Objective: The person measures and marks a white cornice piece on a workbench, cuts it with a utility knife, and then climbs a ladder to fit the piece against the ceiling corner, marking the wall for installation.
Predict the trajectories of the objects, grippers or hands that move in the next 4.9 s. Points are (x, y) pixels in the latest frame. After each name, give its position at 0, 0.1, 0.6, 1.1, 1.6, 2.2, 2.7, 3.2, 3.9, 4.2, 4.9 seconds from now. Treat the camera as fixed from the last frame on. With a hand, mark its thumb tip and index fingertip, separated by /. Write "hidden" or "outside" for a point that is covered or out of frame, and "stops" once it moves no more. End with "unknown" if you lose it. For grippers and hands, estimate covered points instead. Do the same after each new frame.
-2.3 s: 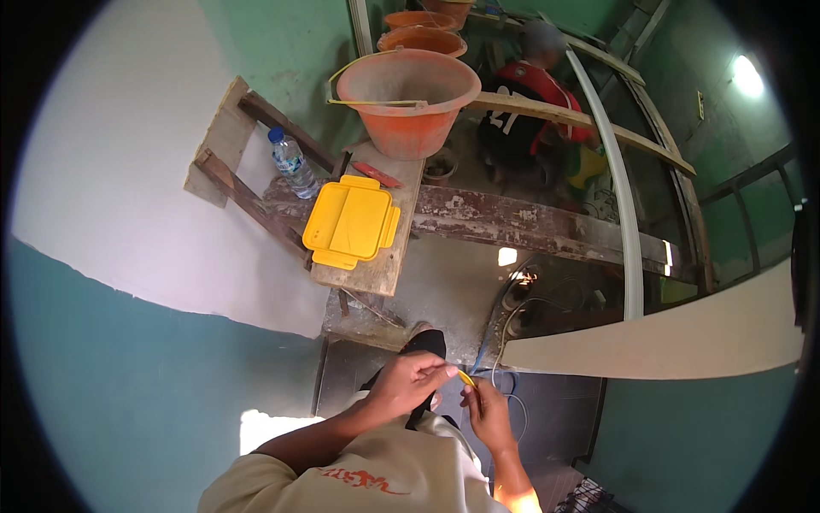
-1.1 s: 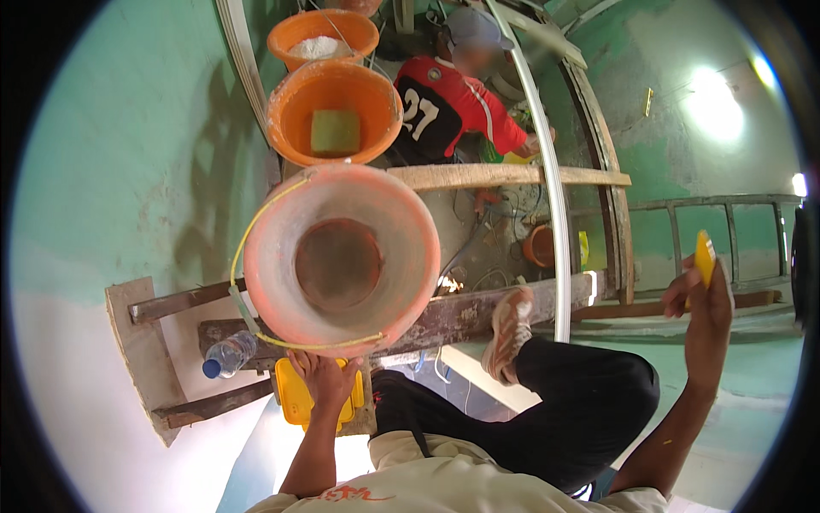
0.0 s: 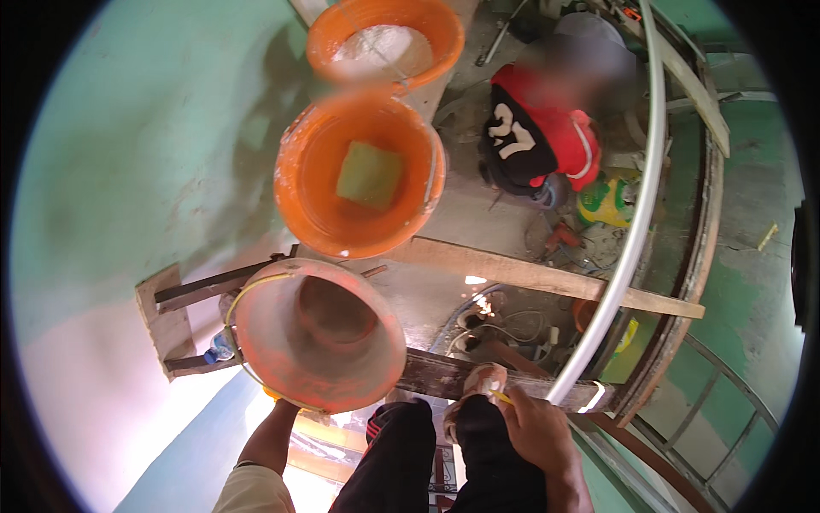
yellow utility knife: (504, 398) (509, 401) (487, 405) (489, 455) (490, 500) outside outside outside outside (656, 501) hidden
right hand: (506, 405)/(515, 403) (507, 410)/(517, 408) (495, 420)/(499, 413) (483, 441)/(486, 433) (484, 512)/(484, 505) outside outside outside outside (659, 503)/(651, 505) unknown

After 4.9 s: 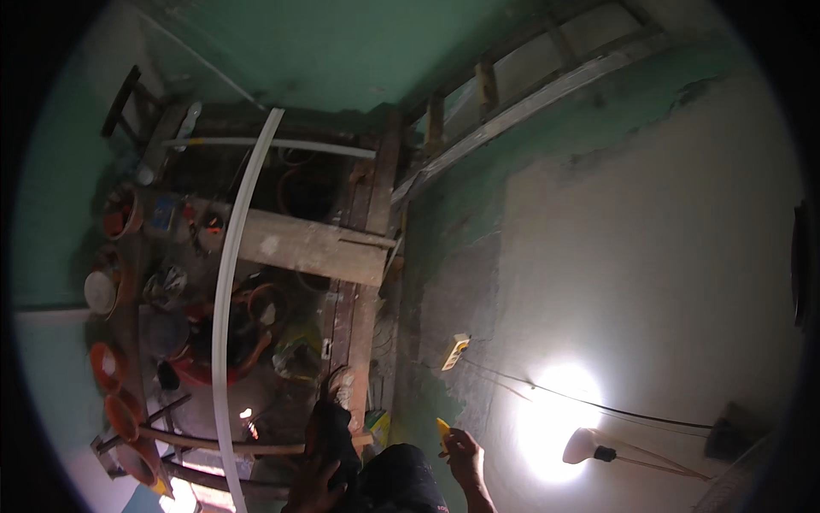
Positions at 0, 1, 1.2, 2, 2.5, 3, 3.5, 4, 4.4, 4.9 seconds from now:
yellow utility knife: (443, 428) (665, 21) (659, 34) hidden hidden hidden hidden hidden hidden hidden
left hand: (345, 488)/(336, 463) (327, 248)/(324, 244) (329, 222)/(324, 220) (320, 260)/(310, 255) (333, 216)/(309, 221) (339, 206)/(311, 212) (307, 181)/(304, 192) (288, 161)/(286, 177) (269, 177)/(261, 184) (276, 179)/(266, 190)
right hand: (446, 438)/(448, 432) (673, 31)/(675, 33) (671, 38)/(673, 40) unknown

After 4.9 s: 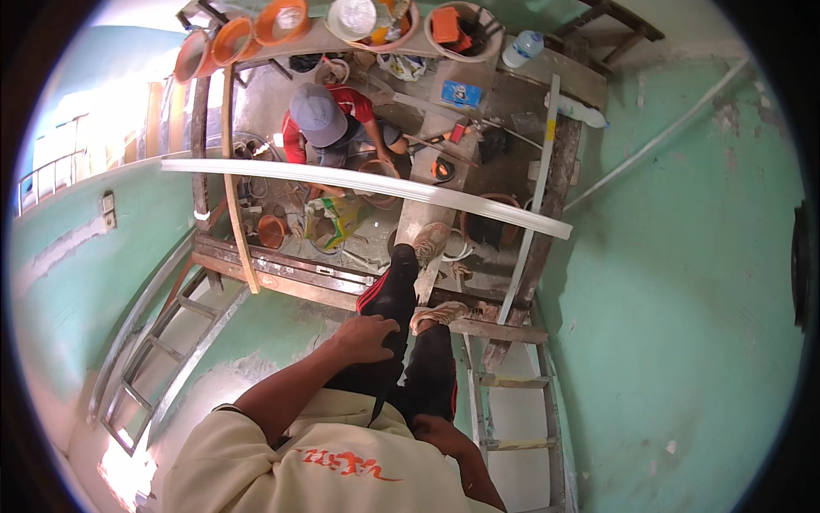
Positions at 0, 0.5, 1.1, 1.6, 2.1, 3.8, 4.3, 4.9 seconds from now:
long white cornice piece: (365, 182) (365, 182) (370, 186) (372, 200) (374, 203) (407, 196) (388, 196) (388, 196)
orange and black tape measure: (442, 169) (442, 169) (442, 169) (442, 169) (442, 169) (442, 166) (454, 211) (461, 240)
left hand: (392, 355)/(396, 329) (395, 231)/(391, 228) (341, 169)/(333, 182) (347, 188)/(343, 182) (349, 195)/(346, 183) (440, 180)/(443, 151) (459, 226)/(454, 200) (453, 240)/(450, 237)
right hand: (413, 435)/(410, 427) (447, 309)/(451, 304) (485, 217)/(490, 199) (491, 222)/(493, 221) (492, 227)/(494, 224) (468, 214)/(474, 200) (452, 231)/(462, 208) (457, 251)/(460, 233)

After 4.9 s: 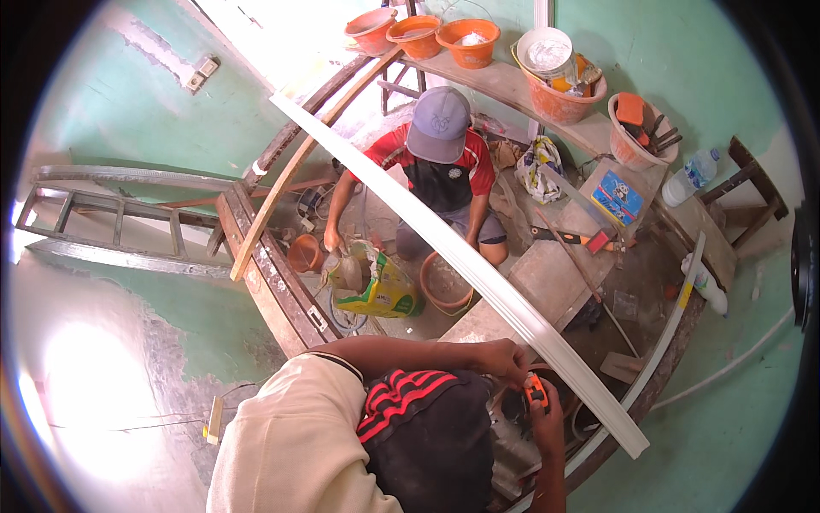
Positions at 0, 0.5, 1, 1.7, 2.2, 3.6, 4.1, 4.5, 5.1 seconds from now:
long white cornice piece: (461, 256) (461, 256) (461, 256) (461, 256) (461, 256) (445, 242) (494, 294) (504, 309) (514, 319)
orange and black tape measure: (537, 391) (578, 444) (616, 482) (625, 461) (602, 442) (606, 422) (608, 424) (600, 416) (614, 422)
left hand: (528, 385)/(522, 379) (487, 285)/(491, 287) (356, 181)/(362, 183) (398, 215)/(402, 217) (386, 200)/(388, 198) (411, 228)/(413, 224) (420, 233)/(420, 231) (405, 217)/(407, 219) (405, 222)/(409, 222)
right hand: (527, 403)/(539, 381) (562, 450)/(572, 434) (599, 499)/(607, 483) (611, 460)/(616, 447) (596, 458)/(604, 443) (597, 438)/(611, 417) (594, 439)/(607, 419) (587, 424)/(602, 403) (600, 431)/(621, 410)

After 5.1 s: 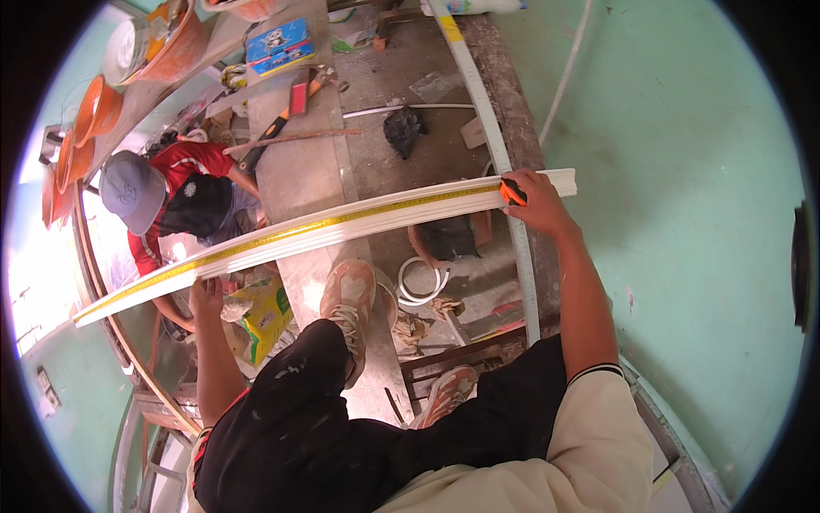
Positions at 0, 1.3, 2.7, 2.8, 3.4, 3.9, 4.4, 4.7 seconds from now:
long white cornice piece: (327, 228) (347, 219) (343, 217) (344, 218) (342, 219) (344, 219) (334, 219) (343, 220)
orange and black tape measure: (512, 192) (537, 192) (532, 191) (533, 192) (533, 192) (534, 193) (524, 192) (534, 192)
right hand: (510, 213)/(506, 177) (532, 213)/(536, 177) stops

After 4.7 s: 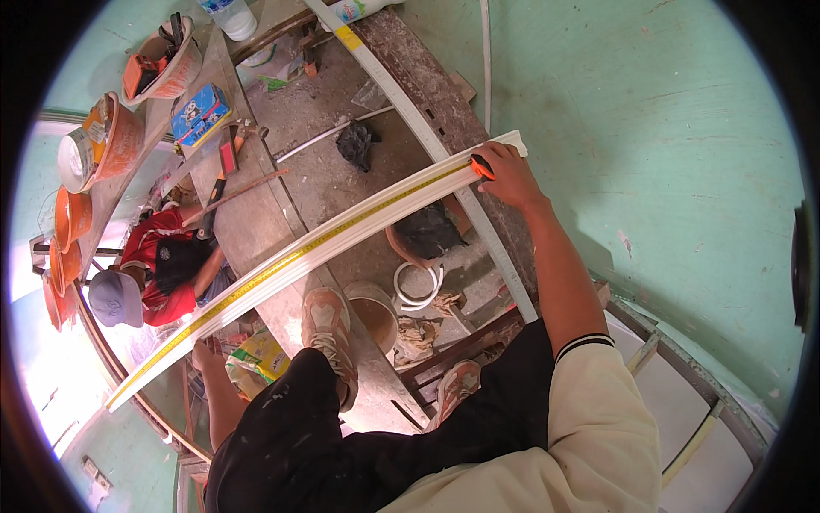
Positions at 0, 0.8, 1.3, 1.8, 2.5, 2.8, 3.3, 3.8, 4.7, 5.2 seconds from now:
long white cornice piece: (310, 251) (310, 249) (309, 250) (309, 250) (290, 262) (284, 270) (295, 264) (354, 235) (360, 224) (364, 224)
left hand: (198, 336)/(199, 334) (197, 336)/(199, 334) (197, 336)/(198, 334) (197, 336)/(199, 336) (197, 345)/(193, 344) (203, 303)/(196, 295) (222, 221)/(221, 211) (421, 182)/(426, 170) (467, 177)/(495, 164) (464, 177)/(494, 163)

